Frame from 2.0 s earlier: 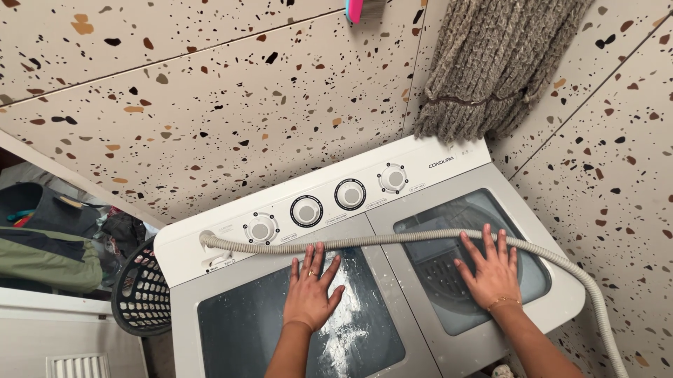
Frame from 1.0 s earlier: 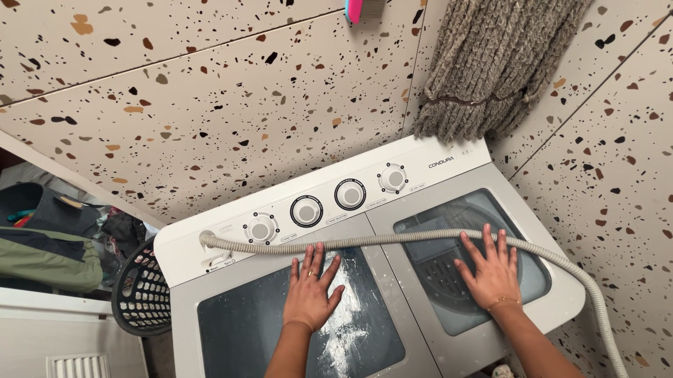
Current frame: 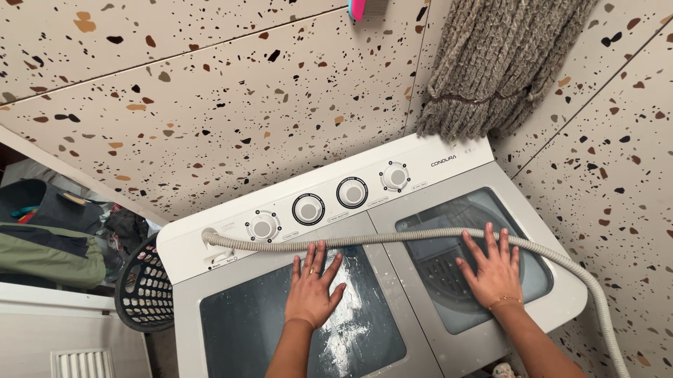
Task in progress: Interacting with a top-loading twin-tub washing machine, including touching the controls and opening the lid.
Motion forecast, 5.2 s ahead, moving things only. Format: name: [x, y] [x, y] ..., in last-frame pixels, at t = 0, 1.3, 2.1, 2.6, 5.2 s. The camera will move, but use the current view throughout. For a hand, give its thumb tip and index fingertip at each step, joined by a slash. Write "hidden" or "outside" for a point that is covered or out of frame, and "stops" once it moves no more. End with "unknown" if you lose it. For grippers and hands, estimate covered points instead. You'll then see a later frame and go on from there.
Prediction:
right hand: [458, 262]/[465, 232] [477, 238]/[485, 217] [464, 238]/[473, 218] [475, 254]/[483, 229] [455, 254]/[460, 226]

